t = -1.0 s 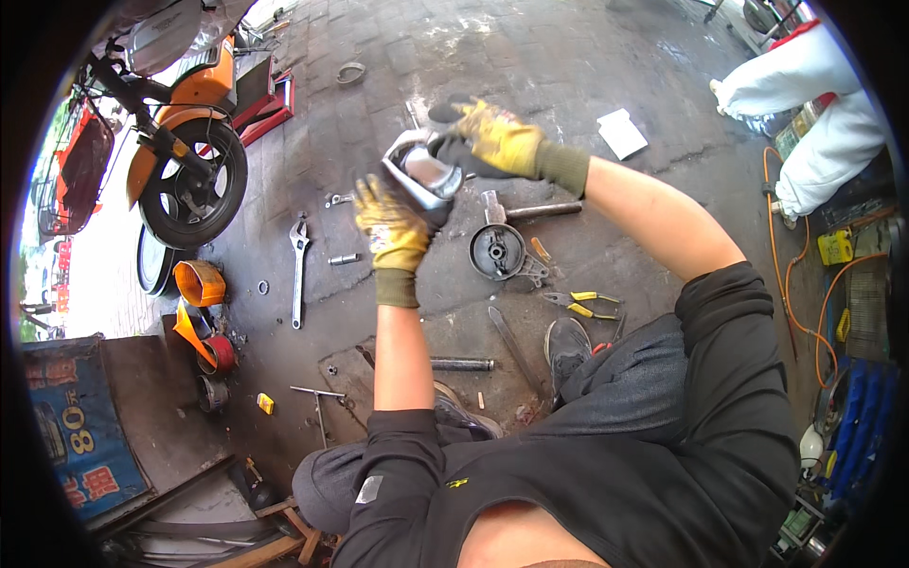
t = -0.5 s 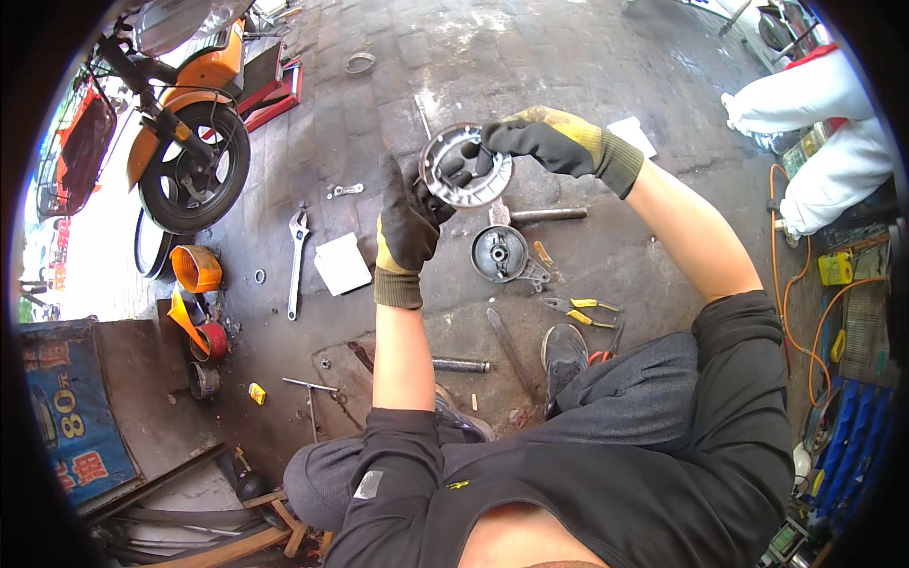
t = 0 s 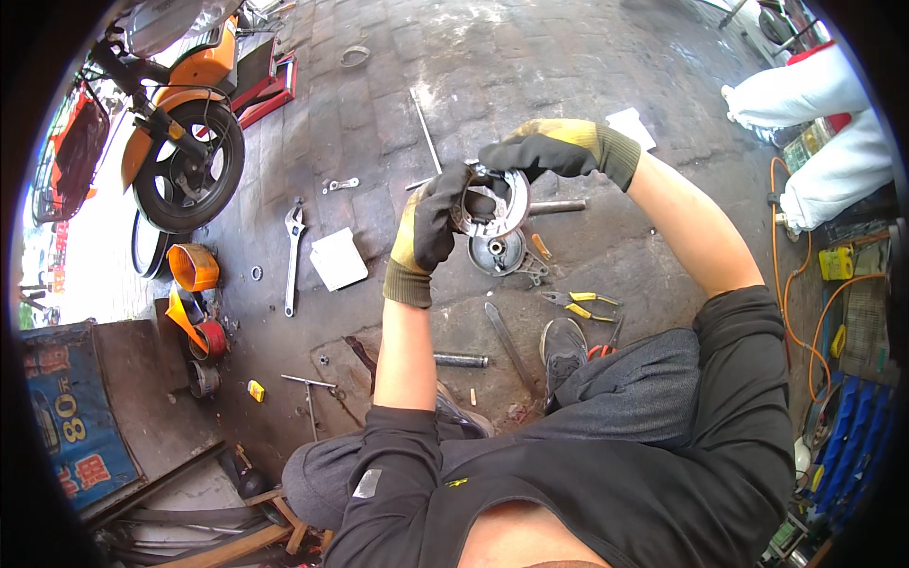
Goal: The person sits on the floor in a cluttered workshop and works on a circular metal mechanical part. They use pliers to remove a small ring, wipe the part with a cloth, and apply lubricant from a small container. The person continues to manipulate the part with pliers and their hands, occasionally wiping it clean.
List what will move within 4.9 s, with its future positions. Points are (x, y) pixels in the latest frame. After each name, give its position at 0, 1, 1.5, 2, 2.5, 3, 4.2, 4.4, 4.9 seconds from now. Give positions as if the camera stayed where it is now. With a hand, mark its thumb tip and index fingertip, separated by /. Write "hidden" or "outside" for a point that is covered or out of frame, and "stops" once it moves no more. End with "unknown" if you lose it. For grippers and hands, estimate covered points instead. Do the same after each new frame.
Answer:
silver brake shoe ring: (490, 199) (496, 239) (492, 246) (495, 246) stops
round brake backing plate with arm: (498, 251) (498, 251) (493, 249) (492, 244) stops
left hand: (458, 187)/(477, 176) (476, 228)/(485, 227) (488, 247)/(477, 254) (492, 248)/(480, 255) (491, 248)/(477, 253) (488, 244)/(474, 236) (490, 261)/(478, 234) stops
right hand: (506, 171)/(482, 167) (505, 230)/(502, 235) (492, 249)/(516, 239) (495, 249)/(520, 243) (497, 250)/(520, 241) (501, 250)/(519, 242) (502, 254)/(501, 223) (504, 253)/(499, 220) (510, 251)/(503, 216)

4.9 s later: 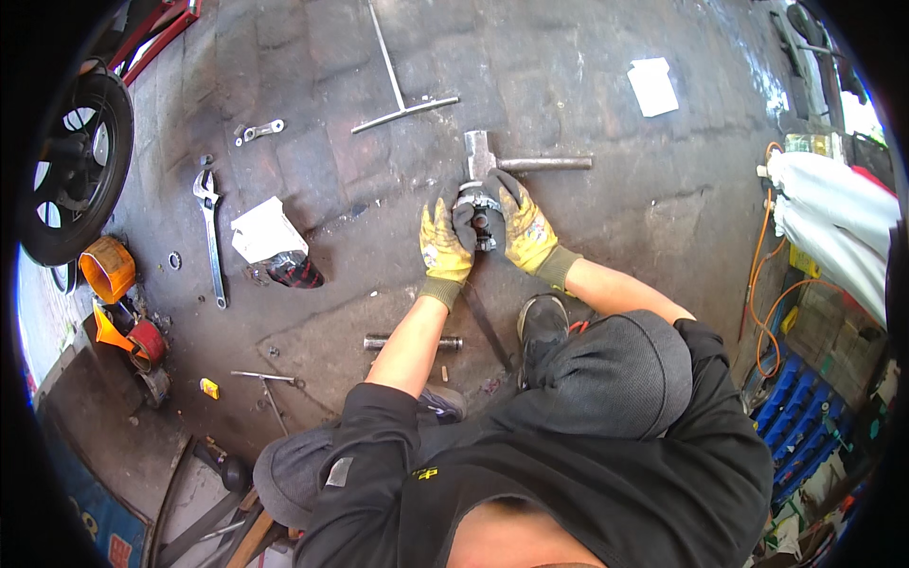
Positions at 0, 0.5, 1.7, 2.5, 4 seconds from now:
silver brake shoe ring: (479, 213) (479, 210) (478, 204) (429, 202) (410, 218)
round brake backing plate with arm: (480, 223) (480, 220) (480, 213) (434, 215) (415, 231)
long T-handle socket wrench: (392, 72) (392, 72) (392, 72) (392, 72) (649, 73)
left hand: (462, 217)/(452, 189) (463, 201)/(453, 181) (467, 182)/(457, 171) (445, 264)/(438, 244) (422, 271)/(436, 265)
right hand: (491, 216)/(490, 178) (483, 201)/(488, 175) (515, 218)/(522, 187) (451, 251)/(438, 240) (643, 62)/(610, 33)

